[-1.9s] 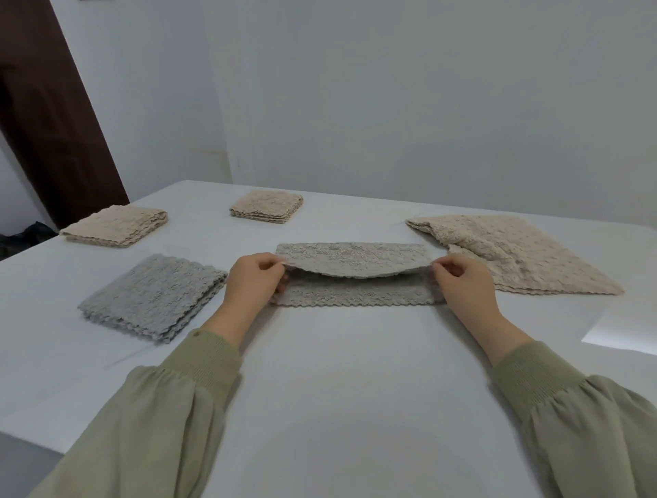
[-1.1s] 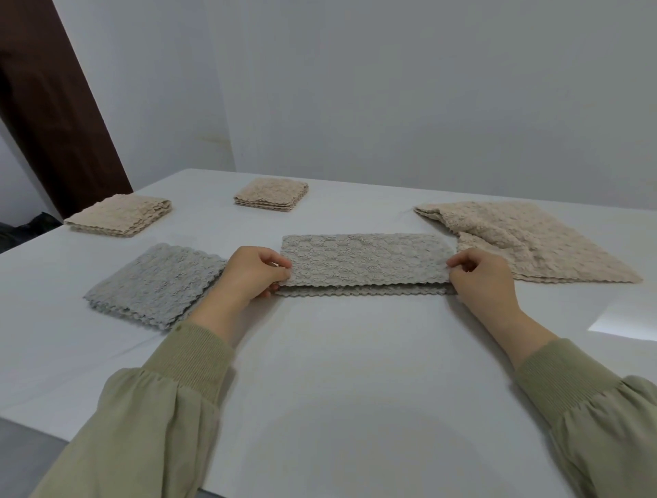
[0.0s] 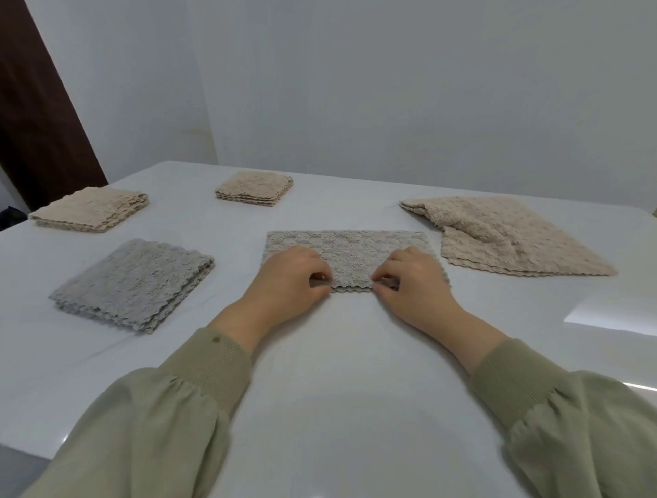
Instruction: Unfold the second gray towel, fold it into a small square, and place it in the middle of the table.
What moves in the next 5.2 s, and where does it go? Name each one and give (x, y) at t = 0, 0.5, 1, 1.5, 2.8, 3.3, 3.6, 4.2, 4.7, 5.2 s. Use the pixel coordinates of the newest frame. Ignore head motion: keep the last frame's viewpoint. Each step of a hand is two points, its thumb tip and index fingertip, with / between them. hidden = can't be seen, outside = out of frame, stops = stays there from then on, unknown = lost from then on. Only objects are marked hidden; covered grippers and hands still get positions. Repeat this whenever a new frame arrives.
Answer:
gray textured towel: (353, 260) (351, 263) (348, 264) (344, 267) (346, 277) (364, 293) (358, 292) (361, 293) (362, 295) (365, 300)
left hand: (330, 283)/(329, 276) (325, 285)/(326, 287) (323, 236)/(325, 228) (307, 254)/(295, 235) (354, 280)/(372, 283) (337, 273)/(324, 299) (352, 293)/(341, 261) (364, 333)/(355, 282) (338, 253)/(337, 242) (314, 227)/(309, 228)
right hand: (376, 287)/(375, 285) (380, 288)/(380, 291) (365, 237)/(360, 226) (379, 247)/(388, 231) (411, 257)/(401, 254) (396, 254)/(394, 255) (359, 286)/(358, 261) (375, 311)/(374, 278) (378, 263)/(373, 248) (376, 233)/(375, 223)

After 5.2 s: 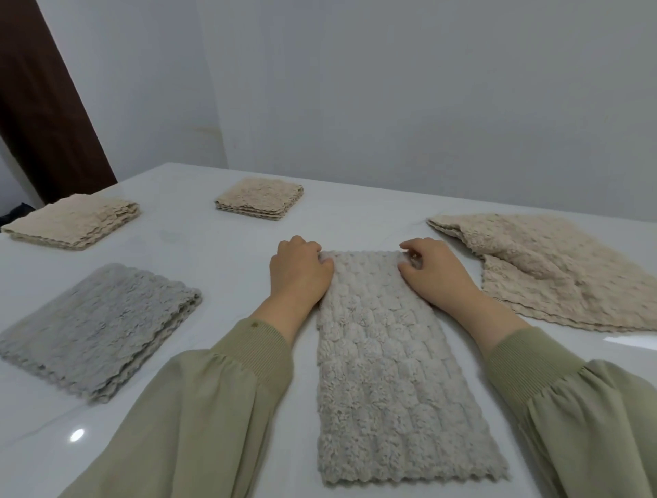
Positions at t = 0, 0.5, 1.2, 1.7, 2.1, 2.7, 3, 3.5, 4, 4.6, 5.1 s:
gray textured towel: (384, 344) (383, 353) (382, 344) (380, 328) (384, 354) (369, 328) (376, 332) (381, 342) (380, 342) (385, 334) (386, 335)
left hand: (325, 252)/(319, 251) (330, 256)/(322, 259) (331, 258)/(332, 256) (319, 254)/(329, 246) (321, 300)/(330, 322) (320, 299)/(334, 311) (327, 309)/(326, 317) (330, 356)/(331, 355) (320, 355)/(333, 362) (386, 373)/(388, 323) (376, 377)/(395, 331)
right hand: (400, 262)/(399, 247) (397, 260)/(403, 254) (398, 256)/(402, 257) (425, 263)/(413, 247) (436, 309)/(422, 310) (408, 319)/(400, 301) (428, 307)/(423, 316) (448, 346)/(437, 341) (452, 367)/(436, 364) (458, 371)/(451, 371) (454, 373)/(447, 366)

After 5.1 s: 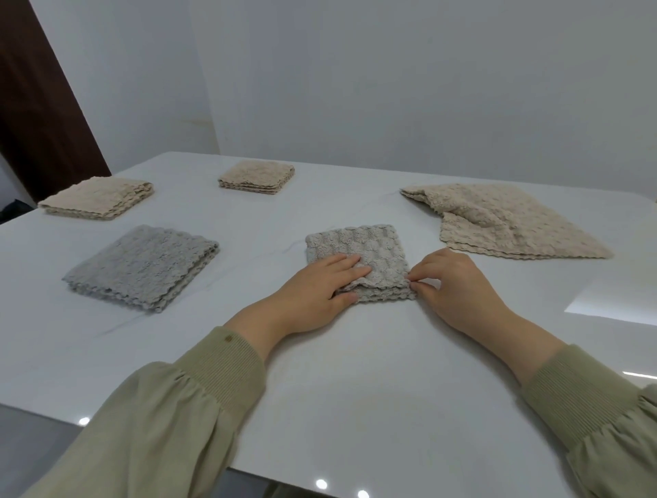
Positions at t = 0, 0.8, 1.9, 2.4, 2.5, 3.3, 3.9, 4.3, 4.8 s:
gray textured towel: (363, 263) (359, 263) (342, 266) (351, 268) (352, 268) (363, 246) (397, 202) (450, 188) (459, 184)
beige textured towel: (500, 220) (500, 220) (500, 220) (500, 220) (500, 220) (500, 220) (528, 219) (597, 235) (599, 231)
left hand: (357, 290)/(370, 260) (330, 295)/(329, 294) (311, 231)/(311, 226) (340, 256)/(334, 234) (337, 257)/(330, 235) (389, 269)/(376, 236) (411, 222)/(402, 198) (462, 207)/(455, 186) (461, 207)/(455, 188)
right hand: (414, 287)/(408, 282) (405, 278)/(417, 298) (352, 246)/(356, 224) (361, 254)/(361, 231) (364, 255)/(366, 233) (422, 234)/(430, 210) (449, 209)/(449, 194) (510, 214)/(515, 201) (509, 212)/(513, 199)

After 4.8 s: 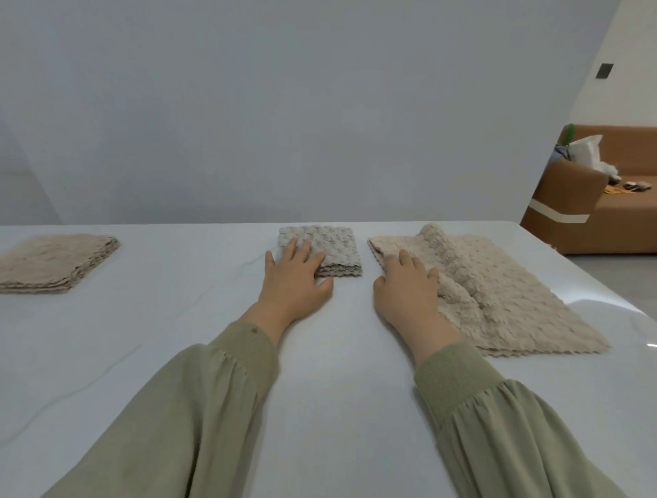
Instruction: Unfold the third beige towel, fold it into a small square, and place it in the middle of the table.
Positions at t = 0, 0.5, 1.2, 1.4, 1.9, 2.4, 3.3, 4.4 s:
beige textured towel: (480, 287) (490, 299) (488, 297) (495, 310) (483, 302) (484, 306) (458, 269) (343, 337)
beige textured towel: hidden hidden (517, 325) (456, 315) stops
left hand: (331, 275)/(325, 247) (326, 333)/(323, 302) (321, 356)/(322, 326) (321, 357)/(321, 325) (321, 355)/(322, 323) (321, 355)/(321, 323) (322, 355)/(322, 322) (287, 352)/(280, 308)
right hand: (385, 275)/(390, 255) (409, 314)/(421, 315) (484, 278)/(474, 274) (468, 279)/(459, 289) (420, 306)/(446, 300) (417, 291)/(443, 290) (497, 249)/(493, 248) (352, 302)/(356, 296)

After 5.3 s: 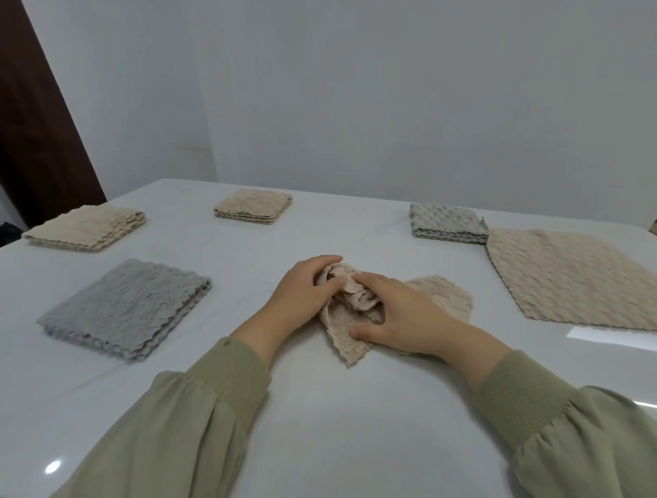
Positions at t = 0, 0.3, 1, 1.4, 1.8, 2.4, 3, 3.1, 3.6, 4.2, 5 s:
beige textured towel: (382, 311) (377, 314) (367, 264) (369, 268) (366, 279) (372, 311) (358, 324) (357, 325) (357, 320) (359, 319) (362, 317)
left hand: (344, 275)/(344, 256) (346, 297)/(346, 277) (282, 253)/(267, 233) (355, 280)/(357, 253) (358, 310)/(362, 278) (356, 306)/(354, 277) (350, 282)/(335, 297) (346, 275)/(341, 279) (343, 298)/(342, 267) (362, 329)/(352, 291) (296, 261)/(305, 264)
right hand: (346, 329)/(350, 269) (352, 330)/(358, 266) (423, 256)/(437, 212) (380, 287)/(379, 291) (381, 296)/(379, 287) (377, 292)/(377, 288) (366, 305)/(370, 283) (361, 298)/(366, 280) (361, 318)/(367, 280) (362, 317)/(357, 288) (395, 269)/(409, 286)

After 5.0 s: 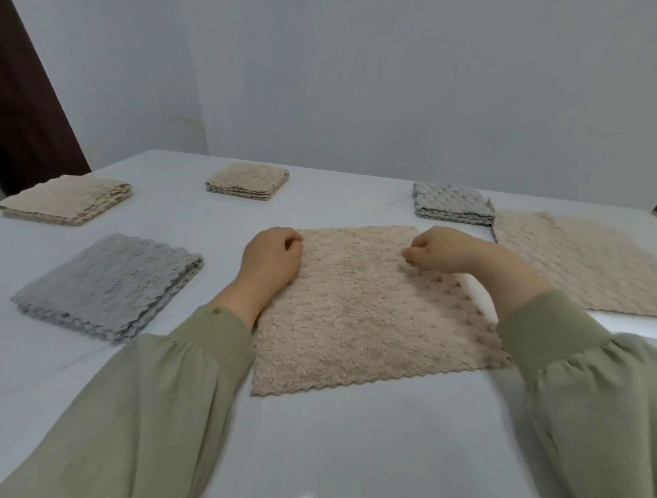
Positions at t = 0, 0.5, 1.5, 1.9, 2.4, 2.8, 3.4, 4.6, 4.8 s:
beige textured towel: (364, 300) (357, 307) (371, 311) (371, 311) (359, 279) (371, 281) (364, 282) (358, 257) (359, 257)
left hand: (295, 239)/(304, 243) (281, 227)/(278, 223) (278, 247)/(290, 259) (327, 298)/(320, 253) (292, 248)/(295, 231) (275, 254)/(286, 261) (273, 255)/(283, 249) (270, 249)/(273, 244) (276, 256)/(277, 248)
right hand: (400, 250)/(414, 268) (410, 230)/(408, 222) (458, 257)/(448, 253) (410, 279)/(411, 267) (419, 248)/(413, 239) (459, 246)/(443, 245) (444, 266)/(448, 276) (455, 252)/(458, 265) (444, 258)/(449, 267)

